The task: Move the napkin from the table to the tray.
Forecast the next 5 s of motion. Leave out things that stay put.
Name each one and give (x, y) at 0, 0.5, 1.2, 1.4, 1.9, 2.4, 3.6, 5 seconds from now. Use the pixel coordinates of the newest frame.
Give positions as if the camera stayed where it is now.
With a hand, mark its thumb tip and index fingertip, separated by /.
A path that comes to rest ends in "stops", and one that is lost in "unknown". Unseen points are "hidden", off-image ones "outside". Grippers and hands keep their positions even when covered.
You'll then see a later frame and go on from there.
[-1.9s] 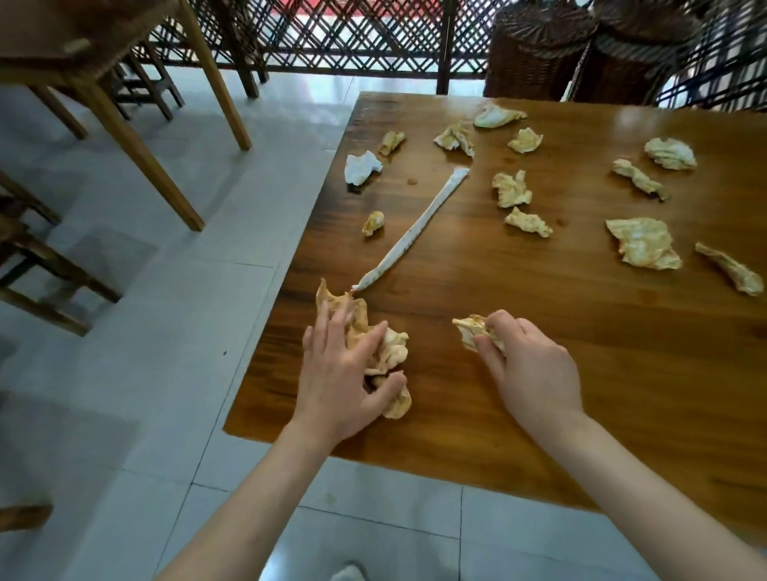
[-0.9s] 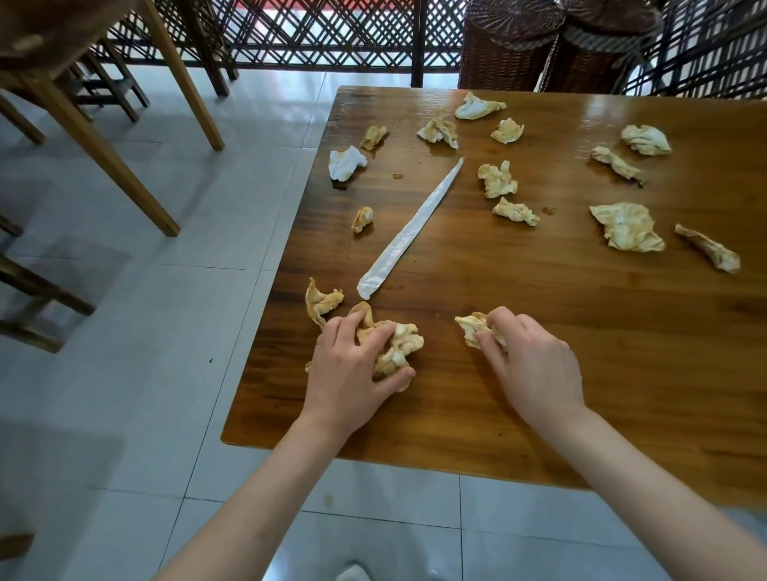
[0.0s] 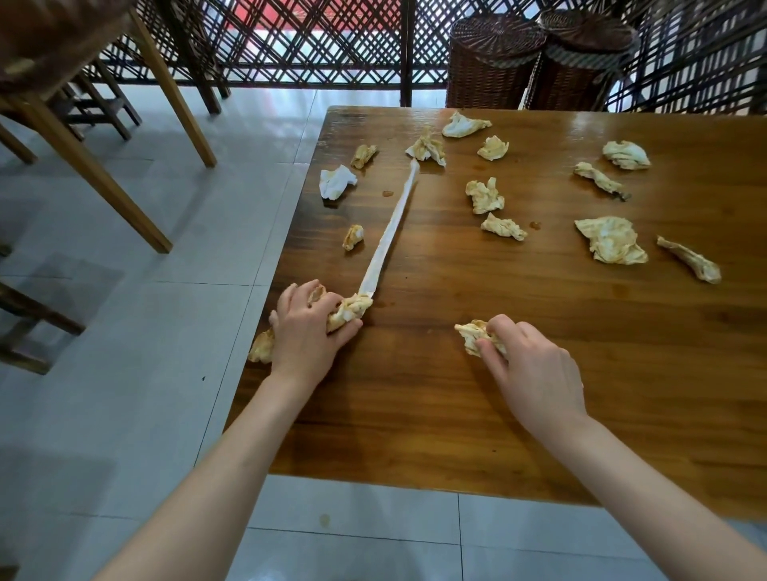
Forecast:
bunch of stained napkins: (345, 311) (373, 315) (323, 312) (328, 313) (360, 237) (373, 215) (387, 221) (381, 191)
wad of stained napkins: (476, 337) (470, 340) (459, 338) (455, 332) (480, 274) (482, 184) (468, 208) (475, 188)
long white chopstick wrapper: (391, 230) (380, 235) (377, 246) (377, 246) (377, 246) (377, 246) (390, 250) (405, 227)
left hand: (356, 317)/(339, 298) (375, 322)/(368, 302) (333, 323)/(318, 304) (331, 324)/(319, 305) (371, 249)/(358, 228) (386, 221)/(363, 205) (389, 232)/(375, 222) (390, 192)/(382, 202)
right hand: (479, 339)/(486, 335) (472, 341)/(480, 340) (461, 340)/(470, 335) (457, 334)/(467, 332) (483, 274)/(491, 275) (486, 189)/(491, 182) (459, 214)/(473, 203) (462, 187)/(475, 194)

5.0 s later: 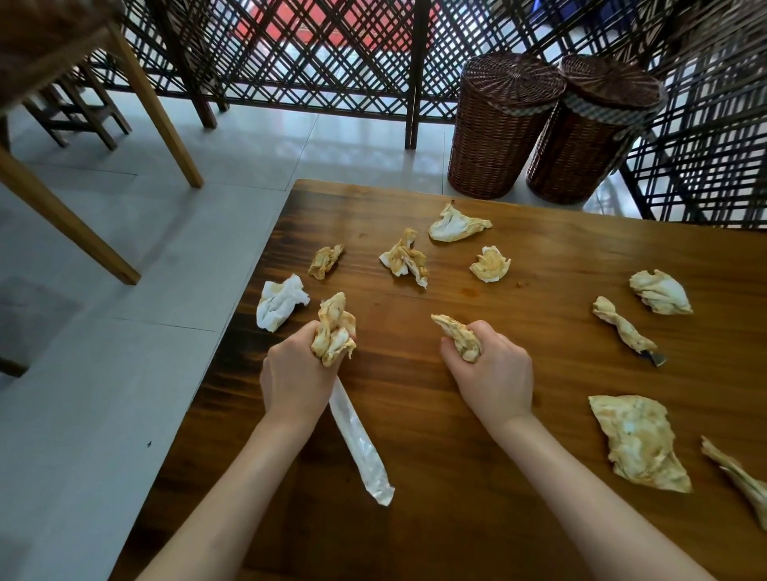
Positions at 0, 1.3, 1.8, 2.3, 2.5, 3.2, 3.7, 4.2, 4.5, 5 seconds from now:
bunch of stained napkins: (333, 331) (326, 227) (332, 230) (332, 241) (347, 255) outside hidden outside outside outside
wad of stained napkins: (459, 337) (408, 219) (403, 245) (430, 246) (469, 269) outside hidden hidden hidden outside
long white chopstick wrapper: (348, 419) (353, 278) (359, 279) (363, 298) (387, 324) outside hidden hidden hidden outside
crumpled white napkin: (280, 302) (346, 245) (352, 245) (354, 257) (374, 271) outside hidden hidden outside outside
small brown rolled napkin: (325, 260) (318, 287) (329, 292) (325, 311) (337, 336) outside outside outside outside outside
ragged stained napkin: (405, 258) (405, 258) (392, 256) (421, 254) (454, 277) hidden hidden hidden hidden hidden
left hand: (344, 333)/(334, 345) (352, 246)/(335, 234) (349, 246)/(336, 245) (350, 266)/(343, 265) (366, 284)/(361, 282) outside unknown
right hand: (442, 335)/(459, 344) (394, 220)/(403, 223) (380, 253)/(413, 235) (407, 257)/(420, 258) (437, 283)/(459, 282) outside unknown

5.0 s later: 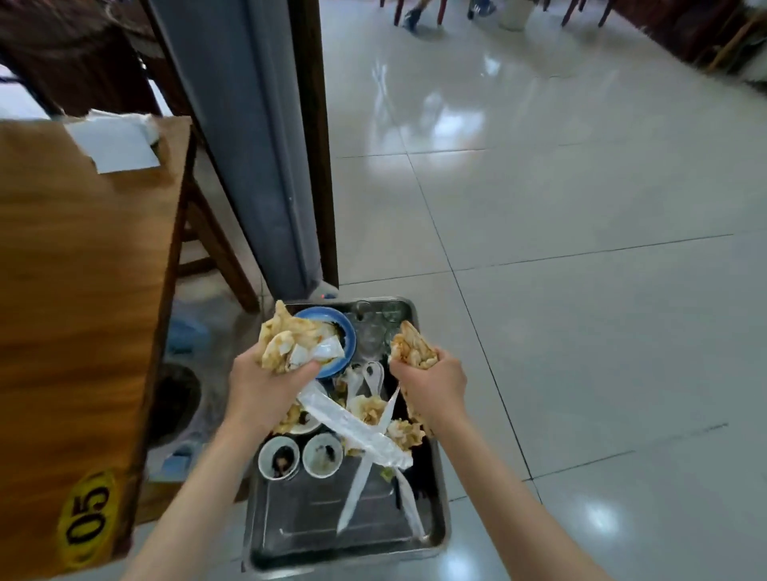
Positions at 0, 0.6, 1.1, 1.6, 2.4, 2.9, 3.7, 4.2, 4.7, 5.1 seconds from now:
bunch of stained napkins: (289, 340) (321, 361) (328, 368) (329, 374) (325, 386) (348, 402) (351, 405) (346, 405) (347, 408) (363, 432)
wad of stained napkins: (412, 349) (402, 361) (404, 365) (391, 380) (391, 392) (403, 388) (399, 385) (394, 380) (395, 382) (398, 385)
long white chopstick wrapper: (343, 422) (357, 425) (362, 433) (366, 440) (364, 449) (387, 470) (393, 475) (389, 475) (390, 479) (386, 506)
crumpled white napkin: (318, 351) (341, 370) (345, 376) (348, 381) (345, 391) (370, 410) (372, 413) (365, 413) (367, 417) (381, 445)
small brown rolled napkin: (289, 418) (317, 420) (321, 426) (324, 431) (320, 442) (345, 465) (349, 468) (344, 469) (345, 472) (354, 499)
left hand: (318, 364)/(307, 359) (338, 378)/(333, 375) (342, 385)/(338, 379) (343, 390)/(339, 389) (342, 400)/(339, 399) (364, 420)/(360, 417) (370, 420)/(365, 411) (364, 420)/(358, 411) (366, 423)/(362, 412) (378, 449)/(369, 443)
right hand: (391, 363)/(403, 364) (387, 366)/(396, 367) (387, 370)/(399, 367) (402, 352)/(404, 357) (410, 357)/(401, 363) (417, 358)/(411, 360) (408, 381)/(408, 375) (387, 407)/(381, 384) (390, 403)/(395, 369) (392, 410)/(401, 371)

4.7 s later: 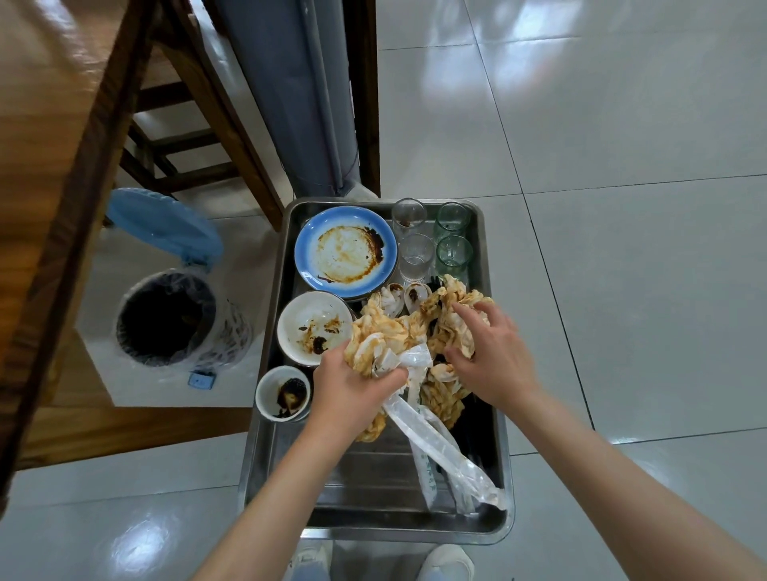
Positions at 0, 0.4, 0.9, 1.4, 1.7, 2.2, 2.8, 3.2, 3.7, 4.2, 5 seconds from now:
bunch of stained napkins: (378, 341) (399, 380) (410, 360) (412, 348) (411, 326) (407, 328) (401, 338) (366, 342) hidden hidden hidden
wad of stained napkins: (453, 314) (457, 318) (464, 322) (467, 323) (468, 325) (466, 321) (463, 326) (420, 345) (420, 345) hidden hidden
long white chopstick wrapper: (433, 443) (424, 477) (414, 440) (394, 420) (385, 407) (377, 422) (375, 439) (375, 439) (375, 439) hidden hidden
crumpled white napkin: (407, 358) (427, 401) hidden hidden hidden hidden hidden hidden hidden hidden hidden
small brown rolled napkin: (372, 426) (381, 462) (384, 454) (387, 447) (387, 447) (387, 447) (387, 447) (387, 447) (387, 447) hidden hidden
left hand: (405, 367)/(401, 351) (421, 406)/(408, 396) (423, 380)/(400, 343) (423, 365)/(398, 322) (422, 343)/(387, 299) (415, 347)/(379, 287) (409, 374)/(382, 301) (289, 417)/(231, 297) unknown
right hand: (442, 343)/(453, 297) (445, 354)/(463, 299) (464, 362)/(486, 306) (465, 368)/(489, 316) (460, 368)/(481, 314) (451, 366)/(474, 309) (434, 375)/(458, 302) (386, 396)/(410, 279) unknown

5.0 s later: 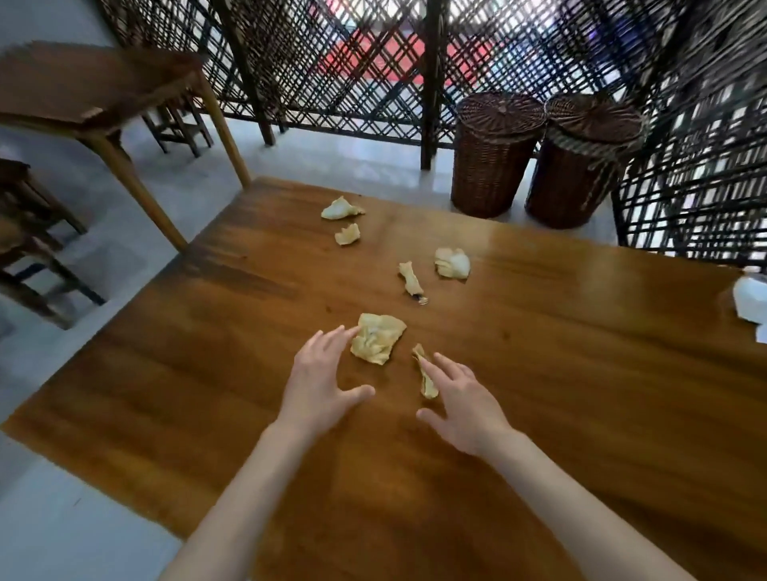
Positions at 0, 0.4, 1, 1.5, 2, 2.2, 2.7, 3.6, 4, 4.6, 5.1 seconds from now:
pointed white stained napkin: (340, 210) (340, 210) (340, 210) (340, 210) (340, 210) (340, 210) (340, 210) (340, 210) (349, 209) (353, 230) (371, 270)
twisted stained napkin: (411, 280) (411, 280) (411, 280) (407, 277) (405, 282) (404, 284) (411, 280) (435, 257) (426, 257) (418, 273) (435, 330)
large flat stained napkin: (378, 338) (385, 334) (377, 303) (359, 275) (361, 261) (364, 261) (369, 260) (359, 226) (361, 220) hidden hidden
long brown twisted napkin: (425, 373) (417, 353) (418, 310) hidden hidden hidden hidden hidden hidden hidden hidden
left hand: (377, 385)/(355, 321) (390, 354)/(387, 309) (363, 303)/(373, 283) (344, 276)/(353, 256) (347, 263)/(357, 245) (350, 261)/(360, 244) (355, 261)/(364, 244) (350, 224)/(358, 216) (356, 221)/(356, 205) (334, 226)/(341, 220) (341, 274)/(362, 256)
right hand: (414, 407)/(419, 348) (415, 370)/(415, 338) (417, 317)/(418, 292) (414, 286)/(416, 277) (421, 291)/(416, 279) (418, 291)/(415, 277) (428, 280)/(420, 278) (434, 259)/(439, 258) (422, 259)/(429, 257) (413, 273)/(422, 270) (429, 325)/(443, 321)

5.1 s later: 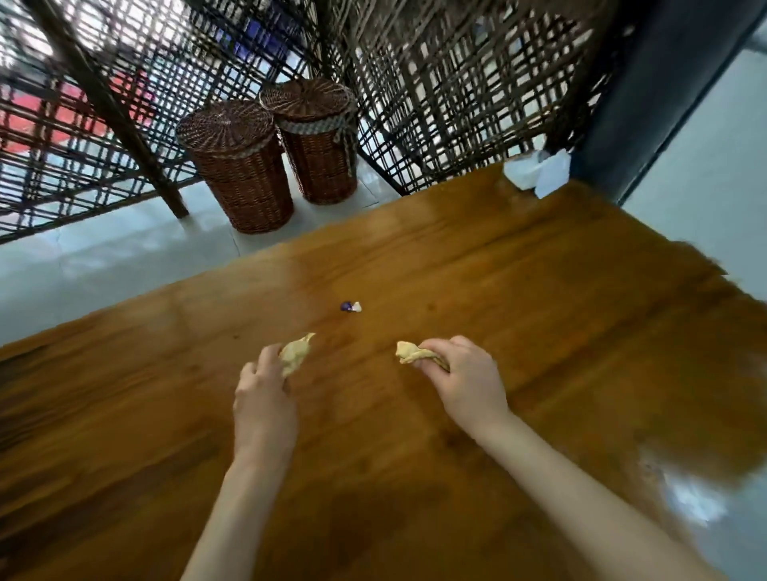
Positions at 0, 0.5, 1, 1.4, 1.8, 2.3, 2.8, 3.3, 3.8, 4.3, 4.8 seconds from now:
pointed white stained napkin: (295, 351) (377, 356) (359, 304) (368, 292) (373, 300) (470, 350) outside outside outside outside outside
twisted stained napkin: (416, 352) (535, 412) (422, 335) (400, 324) (416, 318) (550, 381) outside outside outside outside outside
left hand: (271, 383)/(277, 345) (376, 389)/(364, 350) (355, 323)/(354, 312) (360, 302)/(360, 302) (363, 314)/(364, 305) (465, 380)/(467, 361) outside outside outside outside outside
right hand: (413, 352)/(414, 338) (538, 414)/(529, 394) (421, 337)/(420, 325) (399, 324)/(400, 313) (415, 317)/(415, 310) (553, 386)/(544, 367) outside outside outside outside outside

